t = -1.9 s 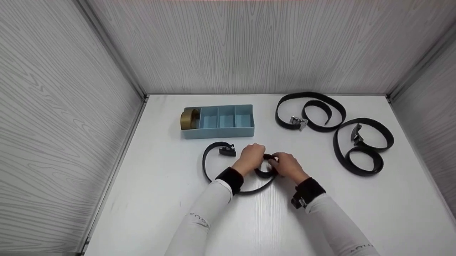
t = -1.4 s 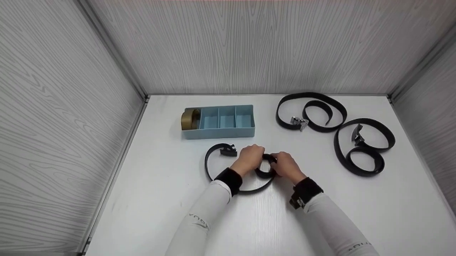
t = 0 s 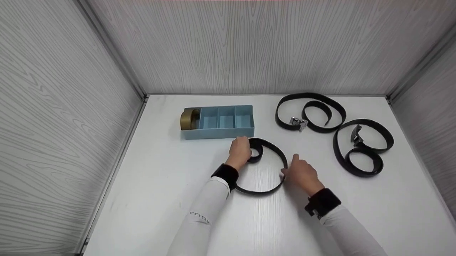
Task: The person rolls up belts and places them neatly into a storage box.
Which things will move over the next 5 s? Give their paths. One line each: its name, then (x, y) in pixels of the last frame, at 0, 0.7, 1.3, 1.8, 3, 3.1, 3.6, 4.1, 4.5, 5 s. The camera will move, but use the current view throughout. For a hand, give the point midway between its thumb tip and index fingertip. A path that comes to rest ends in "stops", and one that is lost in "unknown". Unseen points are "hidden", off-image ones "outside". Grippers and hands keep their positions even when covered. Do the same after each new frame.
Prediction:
black belt with dark buckle: (259, 165) (267, 159) (274, 150) (274, 151) (282, 159) stops
left hand: (243, 144) (237, 144) (238, 151) (241, 153) (251, 158) (252, 160) (254, 157) stops
right hand: (282, 165) (285, 180) (299, 158) (261, 163) (263, 159) (265, 160) (263, 159) (267, 159) stops

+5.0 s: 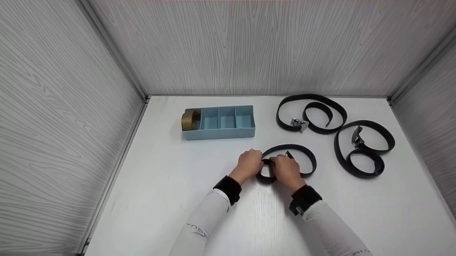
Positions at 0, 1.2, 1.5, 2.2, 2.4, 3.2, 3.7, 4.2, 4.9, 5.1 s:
black belt with dark buckle: (284, 162) (284, 151) (285, 153) (282, 156) (282, 157) (280, 159) (281, 162) (280, 163) (277, 167) (276, 168)
left hand: (257, 158) (247, 160) (249, 159) (249, 159) (249, 159) (253, 154) (254, 159) stops
right hand: (269, 159) (313, 154) (281, 161) (264, 160) (263, 161) (267, 163) (270, 166) stops

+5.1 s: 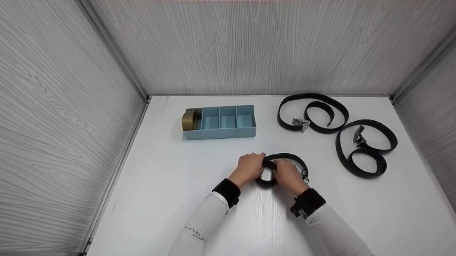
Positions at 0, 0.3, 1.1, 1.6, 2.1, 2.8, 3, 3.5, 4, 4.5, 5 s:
black belt with dark buckle: (277, 168) (274, 170) (270, 170) (275, 168) (275, 168) (271, 167) (268, 167) (268, 167) (270, 170) stops
right hand: (271, 166) (269, 161) (271, 159) (295, 171) (292, 165) (275, 165) (275, 162) (273, 156) stops

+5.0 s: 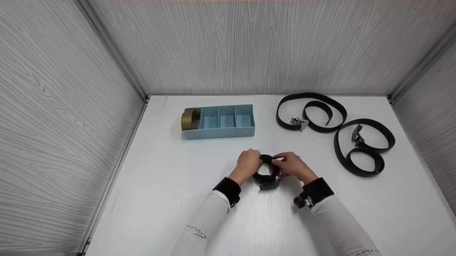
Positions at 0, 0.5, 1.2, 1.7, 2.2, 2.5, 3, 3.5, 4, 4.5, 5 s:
black belt with dark buckle: (267, 171) (261, 170) (265, 173) (270, 169) (269, 168) (267, 168) (251, 168) (230, 154) (219, 140) (223, 118) (228, 120)
blue divided storage box: (218, 122) (218, 122) (218, 122) (218, 122) (218, 122) (218, 122) (218, 122) (219, 122) (226, 127) (234, 132) (236, 132)
left hand: (256, 157) (261, 152) (260, 155) (268, 163) (267, 161) (265, 163) (247, 159) (224, 146) (215, 132) (218, 110) (225, 113)
right hand: (270, 155) (268, 161) (266, 168) (271, 164) (266, 162) (263, 163) (260, 146) (250, 134) (256, 139) (265, 147) (267, 148)

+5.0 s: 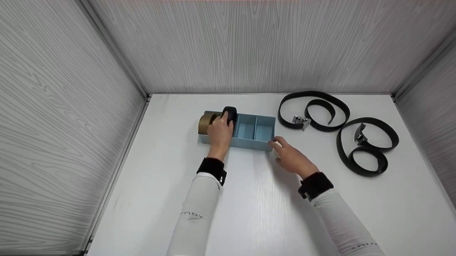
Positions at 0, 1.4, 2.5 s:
blue divided storage box: (237, 131) (236, 130) (229, 122)
left hand: (227, 112) (248, 145) (241, 134)
right hand: (269, 147) (268, 147) (344, 159)

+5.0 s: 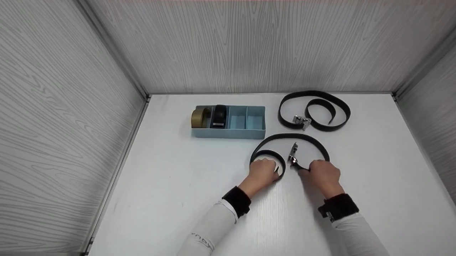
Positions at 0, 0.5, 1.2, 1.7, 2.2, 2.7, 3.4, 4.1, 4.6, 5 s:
black belt with metal buckle: (289, 154) (290, 151) (298, 149) (301, 151) (301, 150) (301, 149) (295, 143) (292, 145) stops
left hand: (270, 171) (250, 173) (223, 165) (222, 163) (220, 168) (224, 172) (227, 170) (239, 172) stops
right hand: (303, 170) (322, 169) (359, 165) (369, 168) (367, 165) (368, 165) (354, 164) (253, 170) (243, 168) (241, 169)

